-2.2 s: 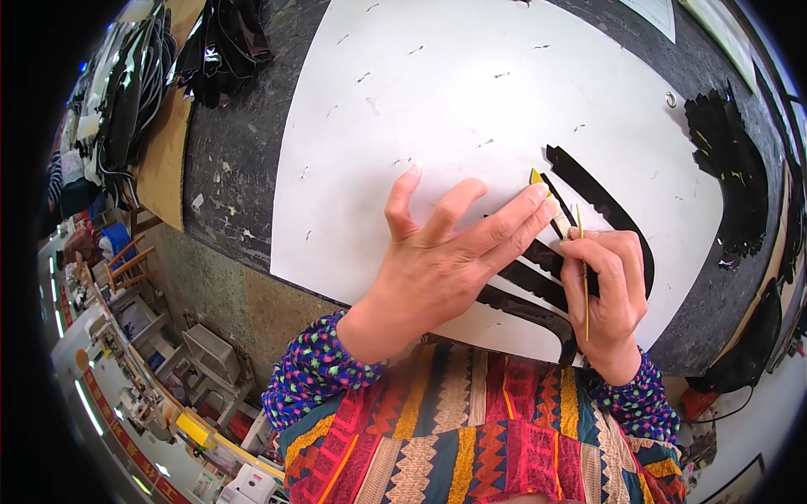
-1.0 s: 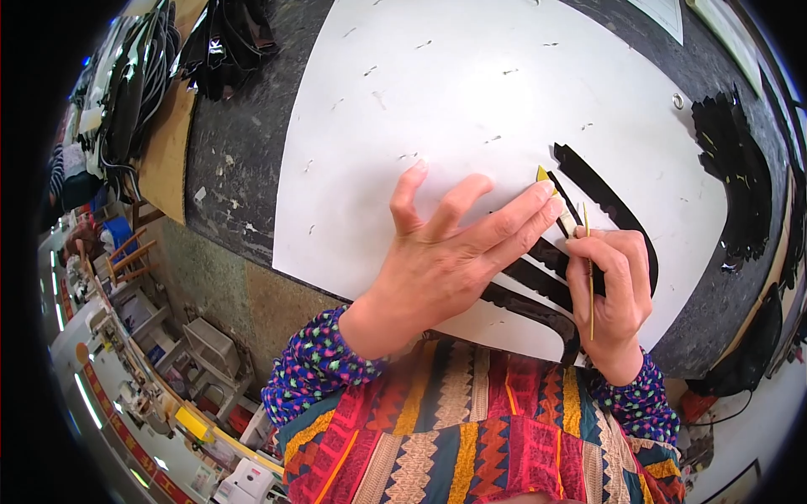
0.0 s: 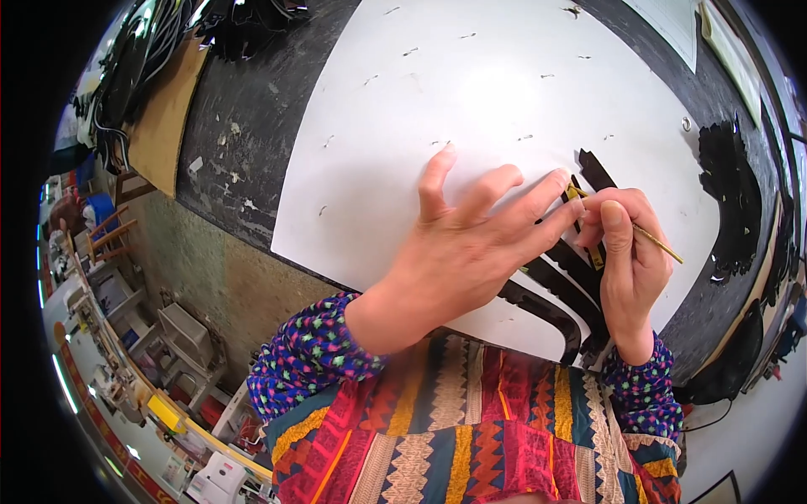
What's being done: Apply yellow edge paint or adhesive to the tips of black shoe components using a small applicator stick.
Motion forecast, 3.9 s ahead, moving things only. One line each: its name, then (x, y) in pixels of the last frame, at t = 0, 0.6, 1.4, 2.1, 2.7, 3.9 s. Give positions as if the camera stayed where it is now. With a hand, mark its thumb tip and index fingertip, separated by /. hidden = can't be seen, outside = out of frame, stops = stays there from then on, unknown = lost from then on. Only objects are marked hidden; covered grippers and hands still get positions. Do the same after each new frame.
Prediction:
thin brass-colored applicator stick: (638, 231) (648, 237) (608, 238) (626, 235) (594, 270) (586, 274)
yellow and cream template strip: (583, 219) (582, 220) (578, 189) (593, 188) (551, 230) (547, 229)
left hand: (514, 229)/(562, 204) (515, 227)/(562, 203) (482, 246)/(518, 225) (501, 258)/(529, 224) (492, 263)/(518, 236) (493, 257)/(523, 228)
right hand: (603, 204)/(587, 198) (609, 215)/(598, 214) (594, 215)/(601, 207) (609, 214)/(619, 206) (573, 251)/(578, 243) (565, 254)/(572, 249)

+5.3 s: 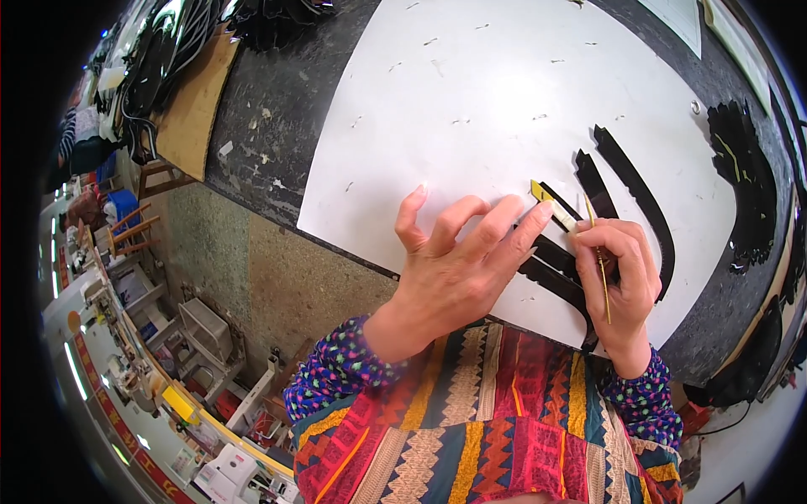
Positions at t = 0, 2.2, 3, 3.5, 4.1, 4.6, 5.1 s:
thin brass-colored applicator stick: (601, 261) (616, 211) (607, 208) (588, 224) (590, 230) (582, 228) (579, 243)
yellow and cream template strip: (562, 214) (567, 201) (562, 199) (561, 199) (560, 190) (553, 201) (561, 217)
left hand: (509, 246)/(538, 212) (516, 228)/(553, 202) (514, 230)/(548, 202) (511, 223)/(551, 196) (491, 253)/(510, 233) (483, 250)/(523, 218) (485, 248)/(521, 218)
right hand: (577, 241)/(587, 233) (580, 194)/(569, 197) (568, 189)/(562, 193) (568, 211)/(575, 196) (572, 210)/(578, 197) (569, 217)/(570, 199) (584, 233)/(583, 220)

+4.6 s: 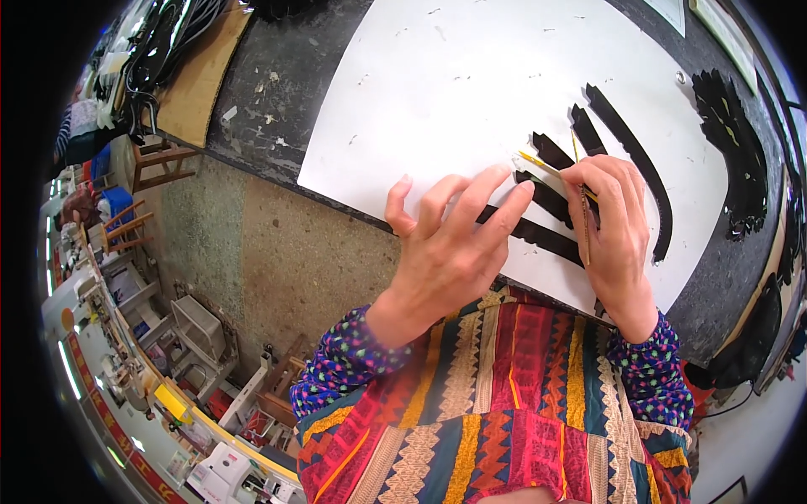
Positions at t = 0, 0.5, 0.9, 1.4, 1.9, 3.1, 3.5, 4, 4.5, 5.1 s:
thin brass-colored applicator stick: (584, 199) (582, 213) (559, 228) (559, 231) (562, 241) (557, 239) (560, 237) (562, 237) (564, 237) (578, 241)
yellow and cream template strip: (555, 173) (563, 188) (545, 209) (541, 211) (541, 209) (538, 206) (540, 203) stops
left hand: (485, 224)/(525, 189) (488, 223)/(524, 190) (472, 231)/(505, 196) (477, 230)/(508, 199) (475, 233)/(506, 199) (472, 231)/(502, 198) (467, 227)/(508, 196) (474, 232)/(504, 199) (473, 225)/(510, 197) (481, 225)/(522, 209)
right hand: (571, 190)/(572, 169) (586, 204)/(585, 189) (565, 219)/(557, 206) (564, 221)/(555, 208) (562, 237)/(557, 221) (562, 231)/(556, 216) (565, 229)/(559, 217) (567, 229)/(562, 214) (567, 231)/(562, 217) (578, 238)/(576, 223)

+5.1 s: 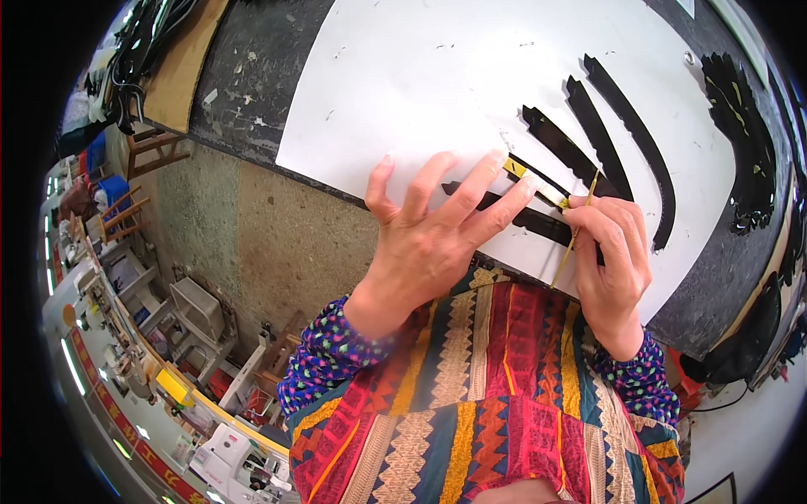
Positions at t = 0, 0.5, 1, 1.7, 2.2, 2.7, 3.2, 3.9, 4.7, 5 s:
thin brass-colored applicator stick: (577, 228) (607, 229) (576, 202) (577, 204) (583, 226) (574, 237) stops
left hand: (472, 206)/(517, 190) (464, 208)/(515, 188) (475, 213)/(519, 188) (495, 223)/(516, 194) (494, 227)/(522, 197) (496, 229)/(521, 199) (497, 233)/(521, 201) (497, 233)/(522, 204) (487, 225)/(517, 197) (460, 214)/(515, 197)
right hand: (577, 224)/(576, 209) (580, 208)/(566, 195) (551, 186)/(530, 183) (550, 190)/(531, 188) (560, 215)/(564, 198) (559, 222)/(554, 209) stops

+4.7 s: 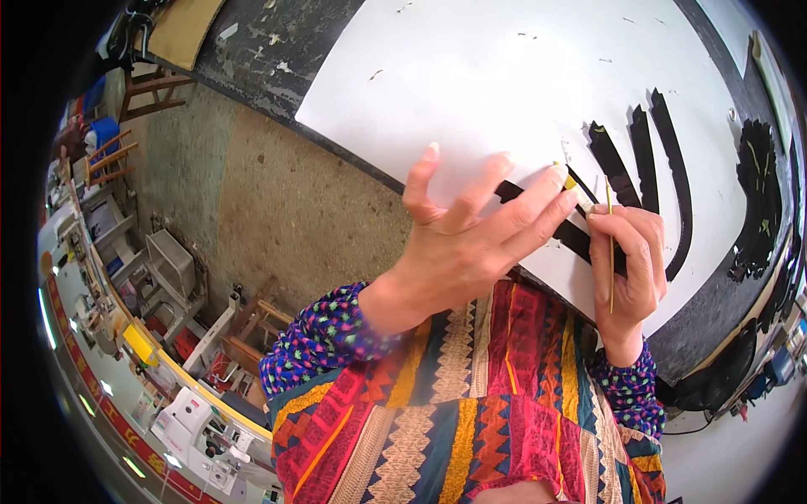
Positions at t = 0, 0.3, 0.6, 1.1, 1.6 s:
left hand: (525, 221)/(562, 199) (497, 204)/(560, 200) (499, 206)/(558, 199) (500, 209)/(553, 199) (506, 205)/(556, 193)

